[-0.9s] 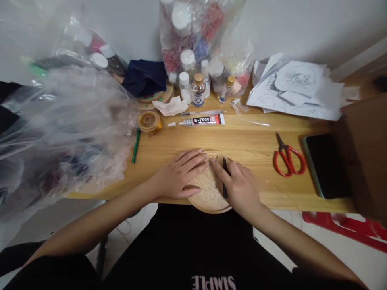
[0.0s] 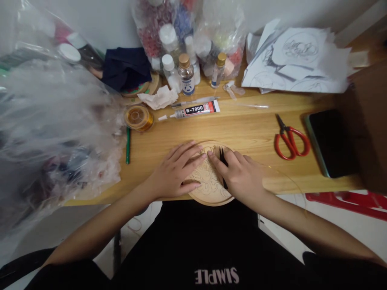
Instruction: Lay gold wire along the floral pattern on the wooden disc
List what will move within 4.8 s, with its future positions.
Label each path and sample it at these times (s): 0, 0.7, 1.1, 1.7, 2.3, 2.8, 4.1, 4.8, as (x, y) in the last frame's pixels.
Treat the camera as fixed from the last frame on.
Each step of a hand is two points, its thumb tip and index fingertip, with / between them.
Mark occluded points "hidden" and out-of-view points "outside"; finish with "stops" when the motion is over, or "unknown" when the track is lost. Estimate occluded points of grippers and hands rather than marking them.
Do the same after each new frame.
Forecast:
black tweezers: (224, 168) (223, 167) (224, 167) (229, 160) (226, 162) (226, 164) (224, 169) (228, 149)
gold wire strand: (270, 167) (270, 167) (270, 167) (270, 167) (261, 164) (256, 161) (243, 200) (223, 173)

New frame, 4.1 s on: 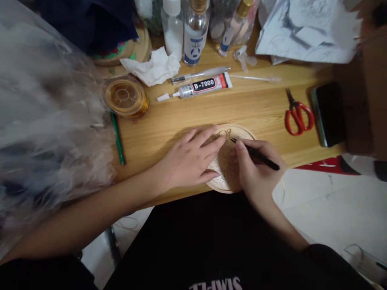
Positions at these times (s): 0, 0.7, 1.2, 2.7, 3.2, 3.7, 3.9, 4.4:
black tweezers: (255, 154) (262, 130) (255, 119) (258, 122) (254, 117) (252, 117) (252, 117) (256, 121)
gold wire strand: (283, 184) (254, 157) (249, 151) (247, 156) stops
right hand: (240, 143)/(240, 143) (244, 143)/(237, 141) (243, 134)/(235, 135) (244, 136)/(238, 136) (245, 130)/(234, 133) (246, 129)/(234, 136) (246, 129)/(234, 136) (246, 134)/(238, 137)

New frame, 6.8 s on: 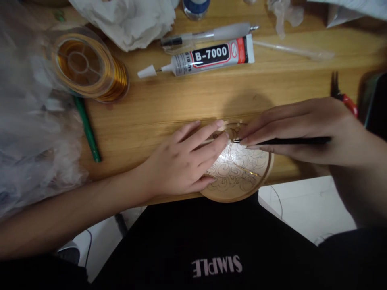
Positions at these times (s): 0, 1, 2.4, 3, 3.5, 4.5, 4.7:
black tweezers: (282, 141) (280, 148) (280, 152) (281, 152) (275, 161) stops
right hand: (260, 149)/(245, 151) (250, 153)/(246, 152) (248, 155)/(244, 152) (244, 155)/(246, 151) stops

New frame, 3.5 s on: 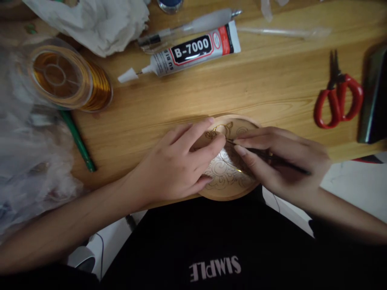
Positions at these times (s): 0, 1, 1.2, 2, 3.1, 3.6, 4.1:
black tweezers: (269, 156) (268, 159) (268, 159) (264, 164) (258, 167) (263, 166) (267, 163)
left hand: (215, 173)/(214, 149) (214, 173)/(212, 149) (216, 173)/(211, 150) (214, 172)/(214, 149) (213, 171)/(223, 148) (215, 172)/(214, 147) (213, 172)/(219, 142)
right hand: (239, 153)/(236, 149) (239, 156)/(237, 152) (239, 154)/(237, 151) (236, 157)/(233, 153) (234, 158)/(232, 152) (238, 159)/(234, 156) (240, 157)/(239, 153)

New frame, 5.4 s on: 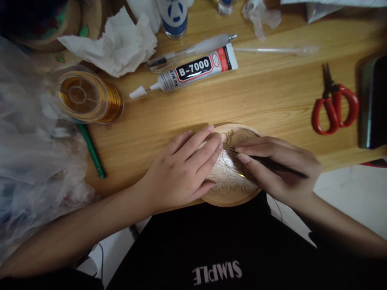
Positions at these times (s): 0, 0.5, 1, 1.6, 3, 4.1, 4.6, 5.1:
black tweezers: (268, 163) (267, 165) (262, 167) (262, 168) (260, 172) (257, 176) stops
gold wire strand: (241, 175) (237, 175) (232, 172) (234, 175) (230, 171) (230, 173) (228, 170) (225, 170)
left hand: (216, 179)/(221, 147) (217, 180)/(221, 147) (218, 181)/(222, 146) (216, 177)/(224, 149) (216, 179)/(224, 155) (216, 178)/(220, 152) (217, 179)/(221, 151) (214, 178)/(222, 145)
right hand: (241, 159)/(237, 157) (239, 156)/(236, 156) (237, 161)/(235, 156) (237, 161)/(233, 158) (237, 158)/(233, 158) (235, 163)/(229, 164) (232, 161)/(229, 164) (234, 160)/(230, 160)

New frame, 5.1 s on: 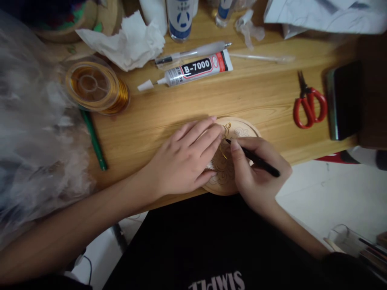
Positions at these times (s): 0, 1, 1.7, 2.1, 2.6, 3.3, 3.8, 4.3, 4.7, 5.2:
black tweezers: (253, 157) (255, 153) (268, 160) (251, 163) (275, 157) (258, 155) (261, 150) (255, 152) (252, 150) (259, 153)
gold wire strand: (226, 158) (227, 157) (231, 162) (235, 164) stops
left hand: (215, 167)/(222, 135) (216, 166)/(221, 136) (217, 167)/(221, 136) (217, 167)/(220, 136) (217, 167)/(221, 136) (215, 167)/(221, 137) (214, 178)/(220, 136) (215, 174)/(220, 135) (219, 171)/(222, 140) (220, 168)/(224, 139)
right hand: (234, 147)/(231, 145) (235, 145)/(235, 142) (246, 150)/(246, 141) (240, 152)/(229, 139) (254, 148)/(249, 133) (237, 150)/(236, 138) (243, 147)/(247, 128) (237, 152)/(236, 139) (237, 152)/(235, 138) (241, 153)/(239, 140)

